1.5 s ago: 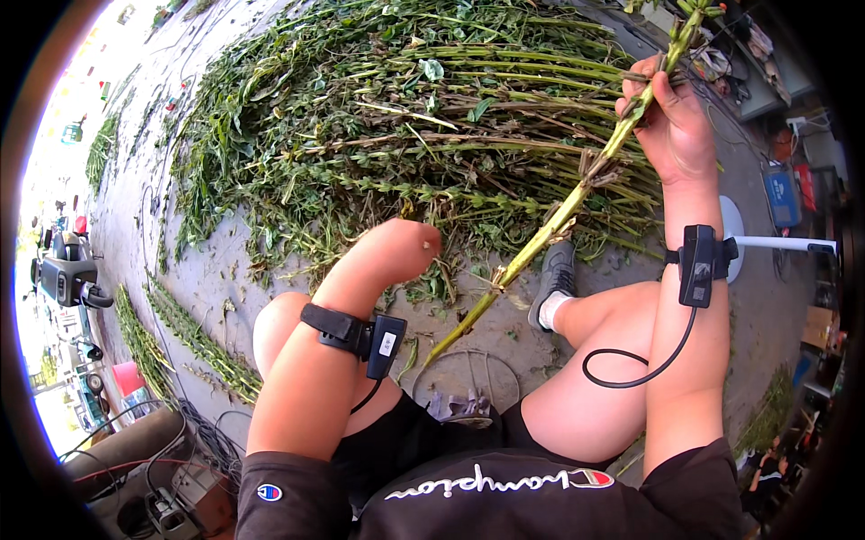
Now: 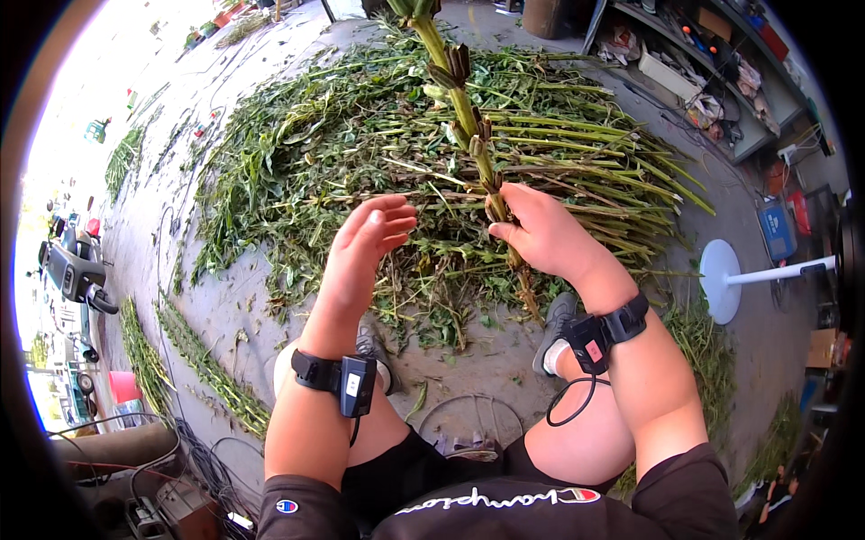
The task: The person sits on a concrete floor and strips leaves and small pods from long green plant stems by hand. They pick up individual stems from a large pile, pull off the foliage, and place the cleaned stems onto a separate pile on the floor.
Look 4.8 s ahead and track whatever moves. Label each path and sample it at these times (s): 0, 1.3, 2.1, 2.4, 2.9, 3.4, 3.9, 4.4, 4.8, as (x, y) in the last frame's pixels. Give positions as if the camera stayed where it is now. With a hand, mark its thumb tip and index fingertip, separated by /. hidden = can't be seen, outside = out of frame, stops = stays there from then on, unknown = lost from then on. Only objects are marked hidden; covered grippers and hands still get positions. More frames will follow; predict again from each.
thick green stalk with green and brown pods: (484, 165) (445, 251) (455, 233) (469, 226) (474, 237) (463, 217) (440, 224) (426, 246) (423, 256)
wilted yellow leaf: hidden (225, 189) (296, 152) (319, 139) (357, 121) (324, 140) (276, 151) (285, 197) (305, 197)
left hand: (378, 211)/(401, 199) (338, 212)/(362, 200) (459, 236)/(476, 218) (467, 230)/(474, 208) (451, 229)/(465, 207) (418, 214)/(432, 180) (275, 192)/(302, 155) (252, 222)/(275, 192) (272, 217)/(292, 203)
right hand: (493, 230)/(499, 208) (594, 305)/(587, 291) (483, 243)/(472, 182) (478, 212)/(470, 198) (529, 167)/(531, 146) (483, 231)/(486, 227) (482, 241)/(501, 251) (511, 264)/(522, 275) (504, 281)/(509, 284)

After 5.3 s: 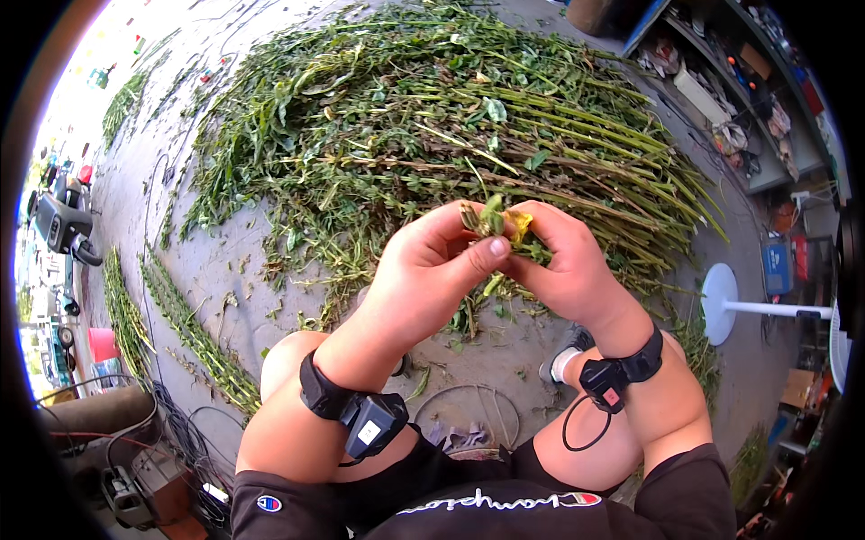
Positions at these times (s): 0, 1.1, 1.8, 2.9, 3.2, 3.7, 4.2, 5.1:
thick green stalk with green and brown pods: (495, 256) (552, 262) (561, 258) (551, 279) (560, 277) (553, 279) (527, 269) (517, 239)
wilted yellow leaf: (519, 224) (604, 212) (657, 194) (616, 245) (647, 187) (594, 224) (610, 231) hidden
left hand: (495, 239)/(499, 219) (542, 227)/(559, 200) (557, 252)/(567, 226) (571, 230)/(562, 222) (578, 246)/(566, 238) (557, 227)/(554, 218) (536, 206)/(529, 190) (364, 135)/(381, 111)
right hand: (503, 258)/(505, 224) (613, 228)/(592, 224) (671, 207)/(651, 217) (638, 262)/(596, 242) (660, 203)/(628, 187) (617, 234)/(575, 222) (629, 234)/(614, 245) (573, 295)/(564, 253)

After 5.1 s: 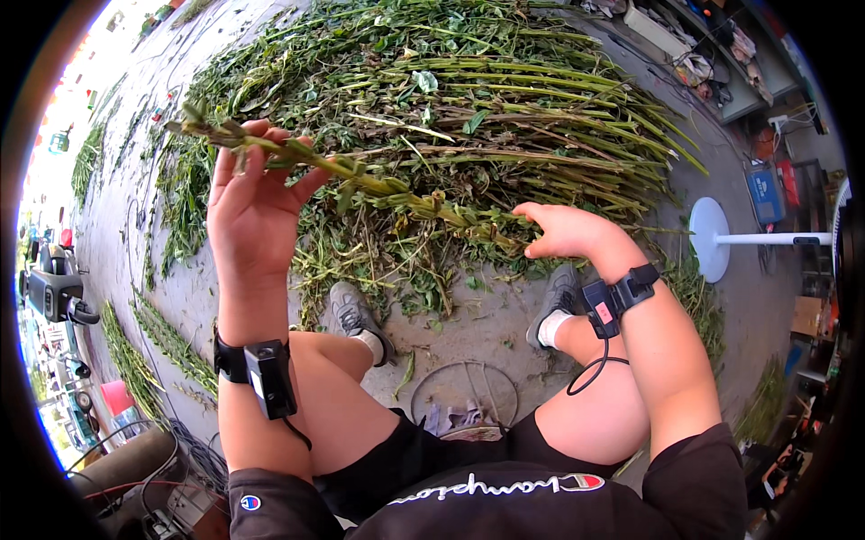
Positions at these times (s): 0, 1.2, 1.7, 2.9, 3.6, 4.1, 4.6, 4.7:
thick green stalk with green and brown pods: (439, 211) (403, 90) (432, 189) (334, 98) (89, 370) (215, 445) (287, 416) (289, 417)
left hand: (244, 155)/(256, 126) (519, 176)/(526, 155) (241, 130)/(271, 115) (421, 233)/(440, 239) (126, 418)/(148, 410) (288, 485)/(301, 481) (375, 468)/(381, 463) (378, 469)/(385, 464)
right hand: (530, 256)/(515, 213) (414, 137)/(449, 49) (588, 241)/(575, 201) (398, 108)/(360, 158) (355, 165)/(344, 183) (246, 353)/(240, 338) (228, 411)/(226, 398) (228, 412)/(227, 399)

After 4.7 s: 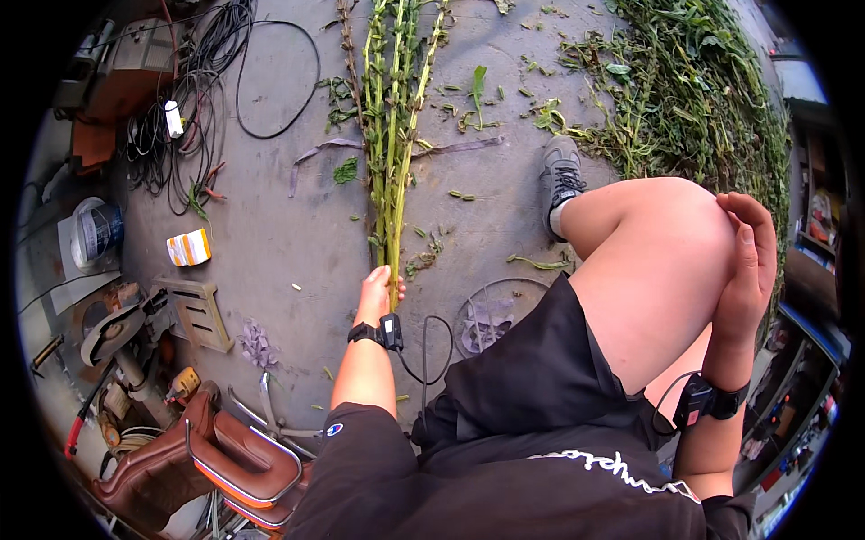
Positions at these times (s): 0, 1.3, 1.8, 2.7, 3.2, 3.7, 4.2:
thick green stalk with green and brown pods: (411, 121) (415, 107) (708, 107) hidden hidden hidden hidden
slender stalk with green pod clusters: hidden hidden hidden (652, 298) (729, 336) (736, 336) (746, 317)
left hand: (386, 265)/(394, 268) (411, 293)/(405, 302) (708, 160)/(705, 163) (793, 282)/(786, 290) (742, 328)/(733, 322) (797, 234)/(778, 231) (775, 301)/(771, 303)
right hand: (745, 226)/(731, 197) (736, 246)/(730, 215) (610, 318)/(605, 316) (668, 297)/(667, 296) (742, 356)/(743, 352) (743, 384)/(739, 383) (766, 358)/(763, 355)

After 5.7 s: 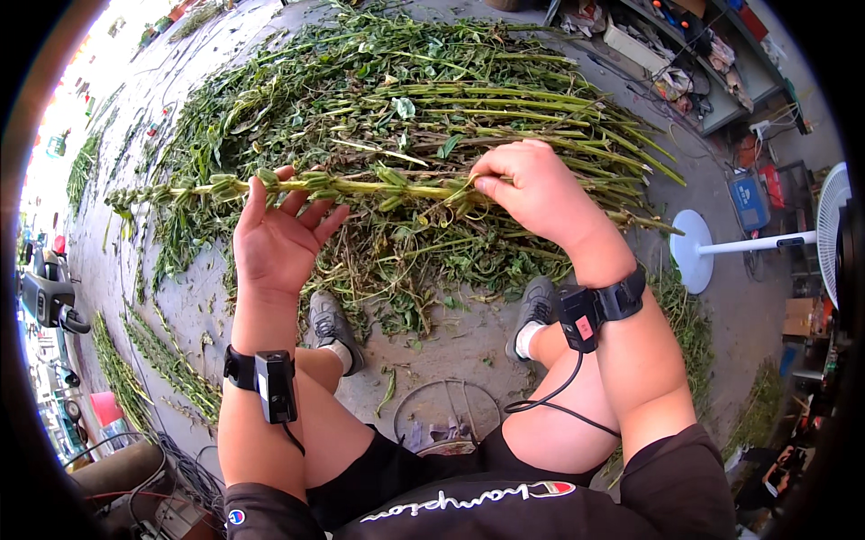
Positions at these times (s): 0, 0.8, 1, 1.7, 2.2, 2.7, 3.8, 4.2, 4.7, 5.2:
slender stalk with green pod clusters: (426, 192) (409, 181) (421, 174) (453, 178) (461, 214) (431, 218) (385, 227) (428, 223) (500, 215) (561, 260)
left hand: (255, 182)/(291, 172) (237, 190)/(268, 180) (246, 186)/(279, 176) (253, 185)/(287, 167) (281, 194)/(313, 171) (322, 205)/(349, 182) (217, 218)/(239, 218) (266, 200)/(293, 203) (398, 207)/(427, 218) (358, 255)/(364, 284)
right hand: (488, 184)/(475, 162) (488, 277)/(481, 237) (466, 211)/(469, 196) (532, 179)/(502, 211) (541, 168)/(544, 174) (487, 175)/(487, 183) (526, 291)/(506, 240) (455, 319)/(430, 275) (542, 235)/(529, 214) (635, 269)/(622, 260)

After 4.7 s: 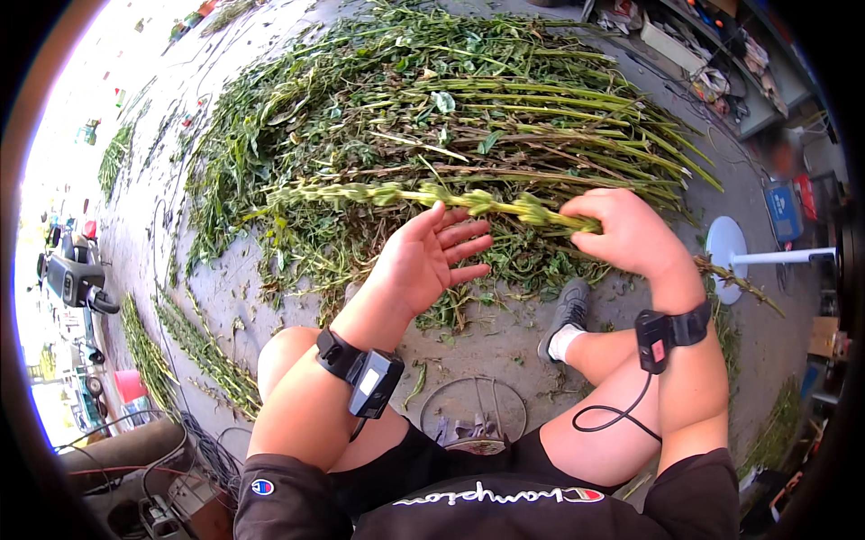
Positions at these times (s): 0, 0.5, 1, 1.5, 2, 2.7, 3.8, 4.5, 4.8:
slender stalk with green pod clusters: (541, 215) (599, 262) (586, 253) (517, 223) (536, 224) (485, 224) (490, 204) (467, 216) (479, 216)
left hand: (439, 202)/(467, 214) (396, 248)/(401, 277) (407, 219)/(415, 229) (520, 218)/(525, 207) (386, 196)/(416, 186) (433, 190)/(452, 172) (464, 224)/(463, 218) (448, 225)/(441, 219) (430, 236)/(430, 232)
right hand: (582, 237)/(570, 215) (672, 276)/(659, 266) (675, 284)/(665, 270) (538, 261)/(524, 196) (588, 255)/(574, 236) (481, 244)/(479, 221) (499, 195)/(494, 211) (471, 214)/(476, 229) (483, 198)/(475, 224)

